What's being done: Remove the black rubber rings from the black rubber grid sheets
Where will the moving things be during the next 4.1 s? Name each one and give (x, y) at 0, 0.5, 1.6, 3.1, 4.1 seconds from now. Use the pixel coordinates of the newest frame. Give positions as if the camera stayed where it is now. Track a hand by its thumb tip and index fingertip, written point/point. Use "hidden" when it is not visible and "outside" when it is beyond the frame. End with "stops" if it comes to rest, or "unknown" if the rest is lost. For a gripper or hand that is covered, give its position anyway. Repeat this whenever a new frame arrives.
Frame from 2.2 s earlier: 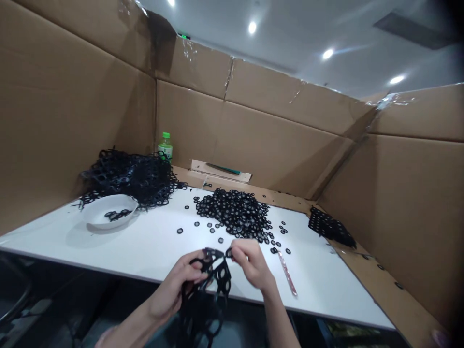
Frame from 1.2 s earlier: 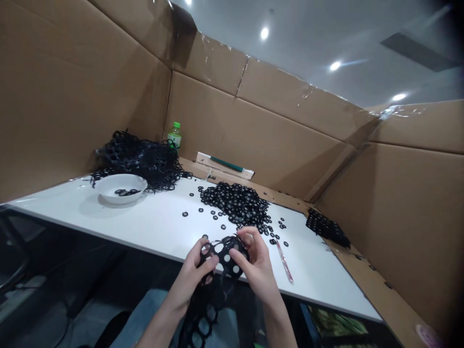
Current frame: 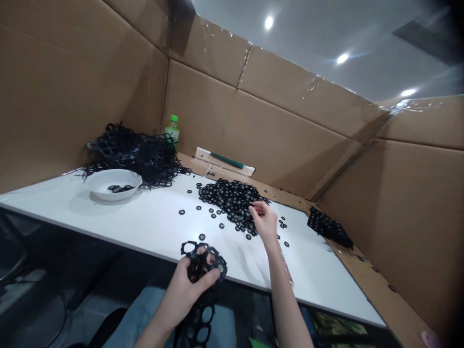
stripped black rubber grid sheet: (202, 285) (199, 286) (210, 301) (208, 308) (201, 304)
left hand: (218, 266)/(206, 255) (217, 276)/(210, 266) (206, 269)/(211, 275) (212, 272)/(208, 274) (207, 269)/(204, 268)
right hand: (250, 207)/(251, 207) (224, 272)/(220, 280) (212, 266)/(210, 255) (231, 253)/(232, 271) (209, 268)/(215, 274)

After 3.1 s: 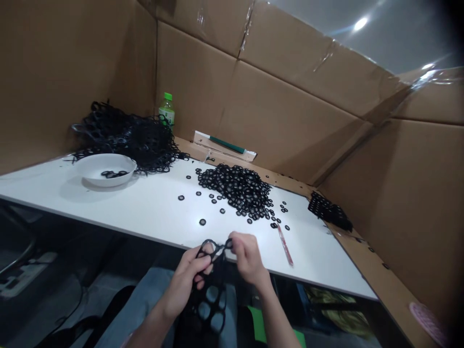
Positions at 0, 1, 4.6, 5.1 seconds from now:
black rubber sheet filled with rings: (330, 212) (330, 212) (328, 207) (350, 215)
right hand: (233, 239)/(235, 256) (211, 253)/(217, 259) (327, 216)/(322, 214) (382, 200)/(372, 208)

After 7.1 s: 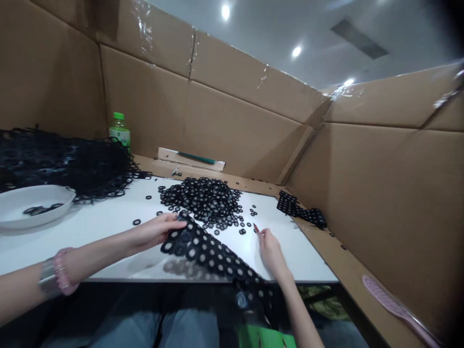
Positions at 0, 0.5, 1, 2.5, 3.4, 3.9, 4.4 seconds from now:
black rubber sheet filled with rings: (218, 258) (179, 262) (181, 251) (197, 261) (198, 260) (199, 259) (203, 263)
pink pen-shaped craft knife: (260, 236) (288, 239) (230, 298) (195, 222) (189, 228) (196, 226) (193, 226)
left hand: (190, 224)/(187, 229) (170, 235)/(171, 241) (192, 217)/(197, 219) (158, 234)/(143, 246) (156, 233)/(147, 244) (156, 245)/(139, 248) (153, 245)/(138, 252)
right hand: (262, 234)/(258, 234) (281, 227)/(279, 225) (211, 288)/(223, 287) (178, 211)/(180, 223) (164, 230)/(171, 233) (174, 222)/(181, 227) (162, 235)/(171, 238)

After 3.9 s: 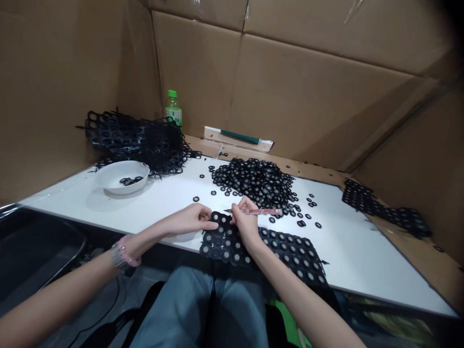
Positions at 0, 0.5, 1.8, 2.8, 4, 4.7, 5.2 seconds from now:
pink pen-shaped craft knife: (255, 212) (252, 212) (251, 220) (241, 223) (247, 229) (251, 225) (259, 211)
left hand: (220, 226)/(204, 225) (216, 225)/(203, 229) (213, 233)/(201, 239) (214, 230)/(203, 237) (209, 239)/(197, 248) (209, 243)/(194, 251) (229, 224)/(220, 222)
right hand: (233, 204)/(241, 211) (223, 217)/(232, 221) (223, 225)/(231, 229) (219, 229)/(226, 234) (219, 235)/(227, 239) (224, 230)/(235, 234) (232, 208)/(241, 215)

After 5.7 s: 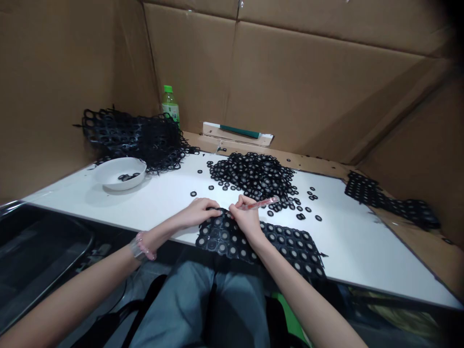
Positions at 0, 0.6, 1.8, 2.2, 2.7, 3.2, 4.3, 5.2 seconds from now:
pink pen-shaped craft knife: (257, 205) (254, 202) (253, 209) (268, 206) (263, 206) (255, 206) (261, 212) (270, 206)
left hand: (221, 212)/(218, 217) (224, 217)/(213, 221) (220, 221)/(213, 224) (224, 222)/(208, 222) (231, 215)/(222, 221) (230, 214)/(226, 219) (228, 225)/(214, 225) (229, 229)/(227, 223)
right hand: (232, 207)/(239, 210) (231, 207)/(238, 211) (227, 217)/(234, 222) (239, 207)/(248, 211) (239, 210)/(246, 214) (236, 211)/(243, 216) (237, 219)/(244, 223) (242, 207)/(251, 212)

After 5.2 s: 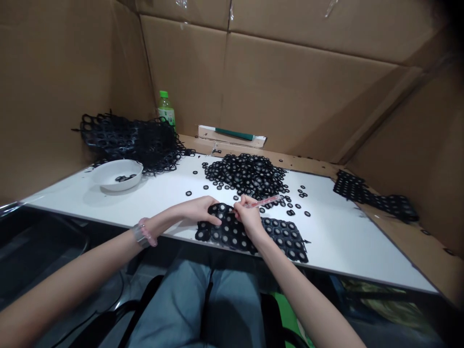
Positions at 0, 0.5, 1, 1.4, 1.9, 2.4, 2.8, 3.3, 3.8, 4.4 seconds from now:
black rubber sheet filled with rings: (252, 234) (249, 228) (250, 228) (247, 227) (250, 227) (250, 227) (250, 228) (245, 227) stops
pink pen-shaped craft knife: (260, 202) (251, 207) (242, 212) (257, 207) (252, 212) (251, 211) (241, 214) (260, 194) (255, 194) (260, 194)
left hand: (222, 225)/(220, 220) (217, 219)/(217, 214) (219, 219)/(221, 214) (216, 213)/(213, 197) (211, 225)/(208, 228) (212, 225)/(206, 229) (213, 227)/(206, 230) (227, 202)/(224, 201) (229, 205)/(224, 210) (227, 216)/(223, 209)
right hand: (235, 204)/(243, 208) (228, 213)/(234, 216) (224, 215)/(230, 219) (230, 210)/(238, 214) (227, 217)/(235, 220) (225, 218)/(233, 221) (222, 222)/(229, 226) (239, 197)/(245, 200) (235, 201)/(241, 204) (238, 199)/(245, 202)

